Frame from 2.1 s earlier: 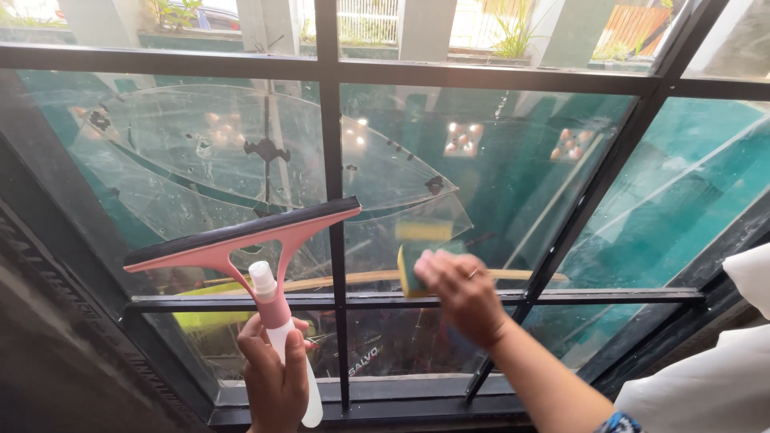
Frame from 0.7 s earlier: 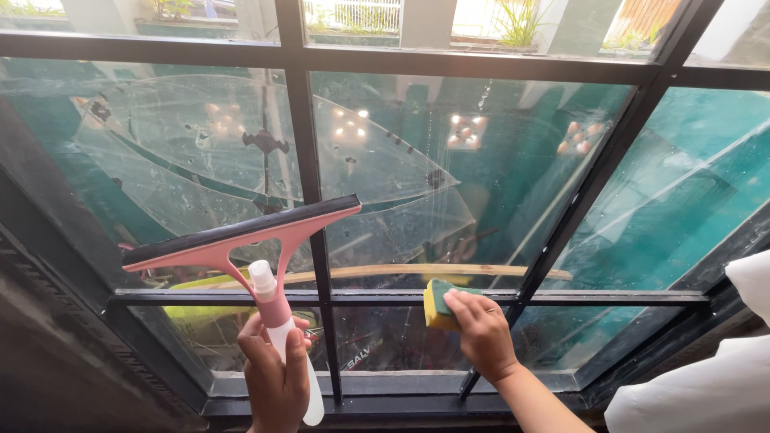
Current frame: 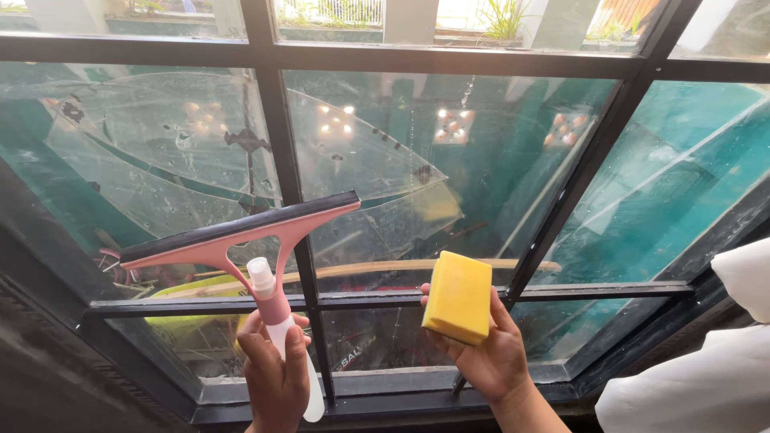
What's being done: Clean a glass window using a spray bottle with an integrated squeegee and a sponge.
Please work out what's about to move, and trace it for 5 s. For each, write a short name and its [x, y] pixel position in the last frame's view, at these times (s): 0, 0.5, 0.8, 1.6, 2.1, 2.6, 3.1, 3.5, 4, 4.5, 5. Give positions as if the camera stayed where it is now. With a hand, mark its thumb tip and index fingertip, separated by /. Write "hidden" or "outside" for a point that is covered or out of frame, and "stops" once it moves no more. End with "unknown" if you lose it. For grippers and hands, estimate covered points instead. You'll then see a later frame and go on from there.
pink squeegee with spray bottle: [261, 277] [268, 274] [266, 276] [268, 278] [252, 281] [197, 295] [185, 296] [184, 298] [179, 297] [167, 303] [172, 305]
yellow and green sponge: [458, 297] [528, 256] [638, 150] [635, 129] [526, 126] [366, 123] [370, 190] [363, 268] [384, 221] [385, 114] [378, 250]
left hand: [296, 331]/[273, 314] [301, 328]/[278, 311] [299, 331]/[278, 315] [300, 333]/[279, 315] [286, 336]/[263, 319] [241, 351]/[214, 332] [227, 353]/[202, 336] [222, 355]/[200, 337] [221, 356]/[196, 337] [214, 361]/[189, 342] [218, 360]/[192, 342]
right hand: [492, 287]/[444, 273] [539, 267]/[559, 236] [596, 167]/[698, 161] [602, 121]/[691, 135] [484, 113]/[574, 122] [327, 122]/[418, 107] [337, 199]/[397, 186] [339, 278]/[383, 263] [349, 233]/[422, 208] [336, 126]/[414, 102] [348, 256]/[398, 237]

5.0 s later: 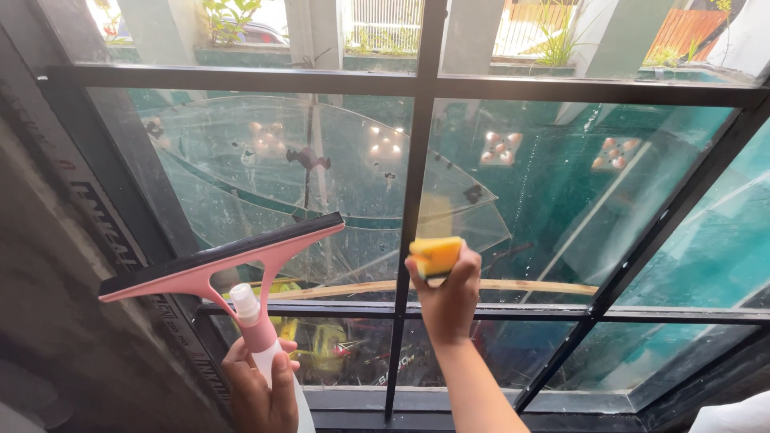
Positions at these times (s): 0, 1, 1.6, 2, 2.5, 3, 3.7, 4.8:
pink squeegee with spray bottle: [244, 301] [249, 300] [263, 300] [262, 301] [281, 295] [285, 293] [304, 289] [319, 279]
yellow and green sponge: [436, 257] [452, 128] [424, 279] [455, 177] [442, 299] [476, 157] [512, 131] [589, 148]
left hand: [283, 357]/[259, 338] [287, 356]/[263, 336] [297, 355]/[272, 337] [297, 355]/[272, 337] [312, 349]/[289, 330] [320, 347]/[294, 329] [336, 344]/[312, 326] [350, 333]/[328, 316]
right hand: [405, 262]/[457, 245] [442, 164]/[452, 112] [424, 299]/[405, 281] [450, 197]/[439, 185] [448, 312]/[429, 299] [467, 188]/[469, 169] [511, 174]/[504, 154] [587, 176]/[593, 154]

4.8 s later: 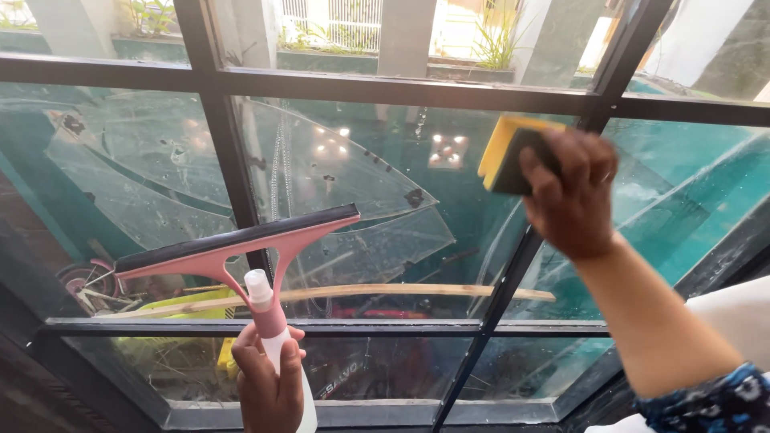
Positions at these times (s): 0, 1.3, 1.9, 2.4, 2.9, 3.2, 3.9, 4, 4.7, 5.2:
pink squeegee with spray bottle: [259, 287] [207, 307] [158, 320] [185, 309] [163, 318] [158, 322] [157, 335] [152, 336] [150, 343] [152, 344]
yellow and green sponge: [521, 156] [458, 141] [321, 136] [562, 180] [367, 138] [319, 164] [327, 337] [337, 281] [346, 283] [349, 252]
left hand: [292, 343]/[269, 325] [247, 365]/[221, 347] [201, 378]/[176, 361] [219, 369]/[195, 348] [204, 377]/[178, 359] [201, 381]/[175, 363] [199, 393]/[172, 373] [196, 394]/[170, 374] [194, 401]/[168, 381] [199, 401]/[169, 382]
right hand: [520, 182]/[523, 163] [429, 149]/[483, 128] [293, 153]/[339, 122] [542, 184]/[590, 179] [331, 140]/[383, 122] [291, 180]/[329, 153] [318, 347]/[339, 316] [330, 299]/[349, 273] [337, 311]/[325, 291] [350, 277]/[336, 271]

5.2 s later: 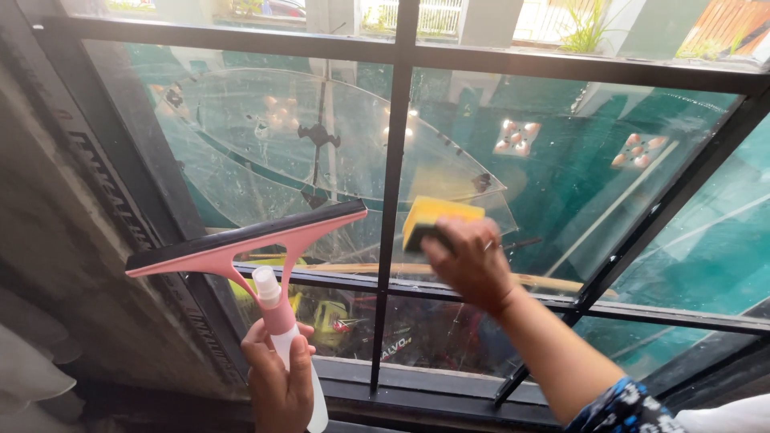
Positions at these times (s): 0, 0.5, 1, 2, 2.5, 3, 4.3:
pink squeegee with spray bottle: [266, 285] [287, 276] [298, 270] [274, 292] [287, 303] [398, 422] outside
yellow and green sponge: [439, 225] [450, 227] [449, 317] hidden hidden hidden outside
left hand: [301, 340]/[277, 320] [317, 334]/[296, 314] [329, 325]/[307, 306] [312, 345]/[289, 328] [322, 361]/[301, 340] outside outside
right hand: [437, 250]/[427, 242] [450, 255]/[439, 237] [455, 288]/[443, 275] [410, 181]/[401, 145] [433, 274]/[428, 261] outside/[498, 427] outside

